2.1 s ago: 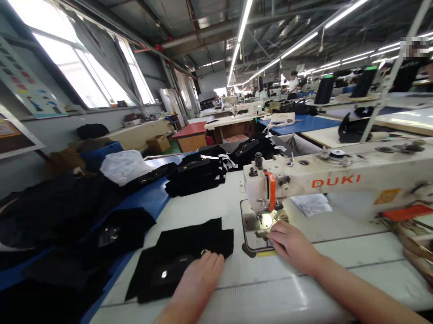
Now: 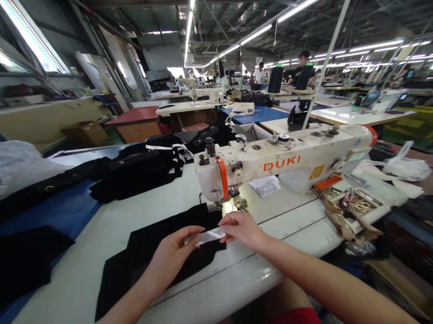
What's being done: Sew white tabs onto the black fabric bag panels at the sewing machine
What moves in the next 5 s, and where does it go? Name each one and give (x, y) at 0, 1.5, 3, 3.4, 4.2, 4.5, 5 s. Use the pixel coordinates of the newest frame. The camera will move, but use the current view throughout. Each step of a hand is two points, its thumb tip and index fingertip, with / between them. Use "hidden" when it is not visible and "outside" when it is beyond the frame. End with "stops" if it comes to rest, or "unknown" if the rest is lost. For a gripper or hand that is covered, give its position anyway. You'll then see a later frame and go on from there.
black fabric bag panel: (156, 261) (157, 260) (159, 261) (168, 248) (168, 246) (168, 241) (150, 266)
white fabric tab: (209, 236) (216, 224) (203, 227) (208, 216) (208, 215) (207, 211) (197, 227)
left hand: (200, 237)/(205, 230) (211, 231)/(219, 230) (215, 238)/(221, 224) (219, 225)/(223, 215) (219, 224)/(223, 213) (219, 219)/(221, 209) (191, 266)/(187, 231)
right hand: (213, 226)/(217, 226) (221, 251)/(217, 246) (224, 229)/(224, 230) (227, 218)/(228, 220) (226, 220)/(226, 220) (227, 219)/(228, 220) (230, 229)/(227, 232)

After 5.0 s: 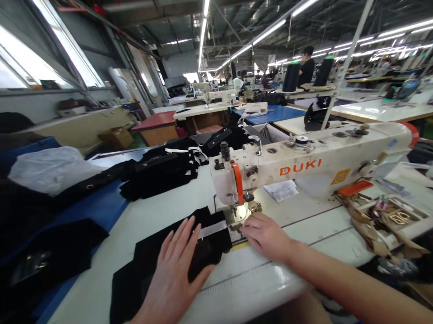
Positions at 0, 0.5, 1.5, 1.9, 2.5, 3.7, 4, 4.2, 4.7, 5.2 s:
black fabric bag panel: (169, 265) (111, 173) (155, 166) stops
white fabric tab: (212, 229) (201, 200) (183, 153) (183, 153) hidden hidden hidden hidden hidden hidden
black fabric bag panel: hidden hidden (41, 258) (134, 294) (178, 264) (178, 259) (178, 259) (178, 259) (178, 259) (177, 254)
white fabric tab: hidden hidden hidden hidden hidden (231, 252) (225, 249) (219, 246) (223, 232) (224, 222)
left hand: (206, 267)/(202, 232) (97, 181)/(101, 169) (53, 273)/(63, 277) (186, 247)/(188, 238) (209, 257)/(213, 233) (239, 250)/(238, 240) (221, 251)/(223, 241) (219, 249)/(221, 233) (218, 237)/(225, 234) (222, 228)/(227, 225)
right hand: (244, 233)/(241, 236) (243, 237)/(239, 243) (243, 242)/(237, 243) (243, 240)/(238, 243) (239, 259)/(232, 258) (243, 248)/(240, 252) (234, 240)/(232, 237) (227, 237)/(231, 238) (236, 236)/(230, 234) (234, 253)/(230, 246)

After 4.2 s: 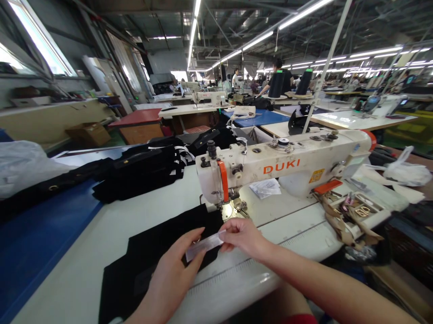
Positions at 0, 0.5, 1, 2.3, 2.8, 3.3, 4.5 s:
black fabric bag panel: (161, 260) (161, 260) (160, 254) (160, 253) (160, 253) (161, 256) (169, 246)
white fabric tab: (205, 245) (209, 231) (210, 221) (216, 222) (215, 223) (204, 226) (207, 218)
left hand: (205, 248)/(207, 232) (204, 235)/(212, 232) (208, 226)/(213, 224) (208, 229)/(218, 226) (209, 230)/(219, 226) (216, 241)/(220, 225) (221, 229)/(223, 217)
right hand: (214, 235)/(218, 236) (222, 234)/(217, 233) (220, 251)/(216, 245) (224, 252)/(217, 245) (224, 251)/(217, 245) (225, 228)/(225, 229) (228, 221)/(227, 221)

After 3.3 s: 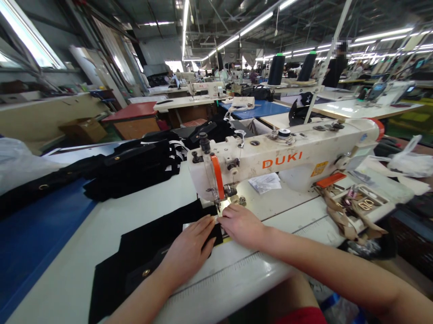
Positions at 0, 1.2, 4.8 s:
black fabric bag panel: (154, 257) (164, 246) (109, 162)
white fabric tab: (201, 223) (204, 215) (155, 150)
left hand: (214, 238)/(218, 222) (218, 226)/(220, 213) unknown
right hand: (222, 225)/(223, 225) (226, 217)/(225, 218) (225, 237)/(221, 232)

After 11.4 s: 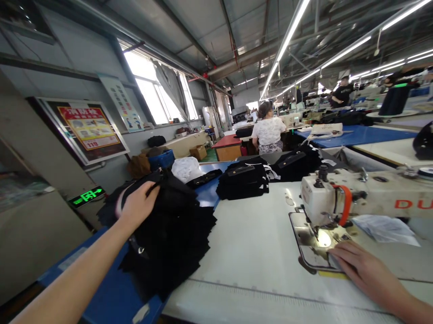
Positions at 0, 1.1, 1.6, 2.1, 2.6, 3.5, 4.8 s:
black fabric bag panel: (169, 196) (219, 197) (273, 249) (284, 242) (289, 237) (289, 237) (283, 241)
white fabric tab: hidden hidden hidden hidden (391, 224) (316, 270) (303, 235)
left hand: (161, 189)/(161, 189) (216, 194)/(217, 193) (272, 286)/(271, 267) (301, 249)/(302, 232) (304, 249)/(301, 230) (311, 263)/(309, 257) (310, 241)/(317, 244)
right hand: (334, 257)/(327, 253) (336, 255)/(323, 252) (338, 280)/(321, 269) (387, 239)/(372, 237) (390, 228)/(394, 236) (336, 269)/(326, 254) (329, 268)/(322, 263)

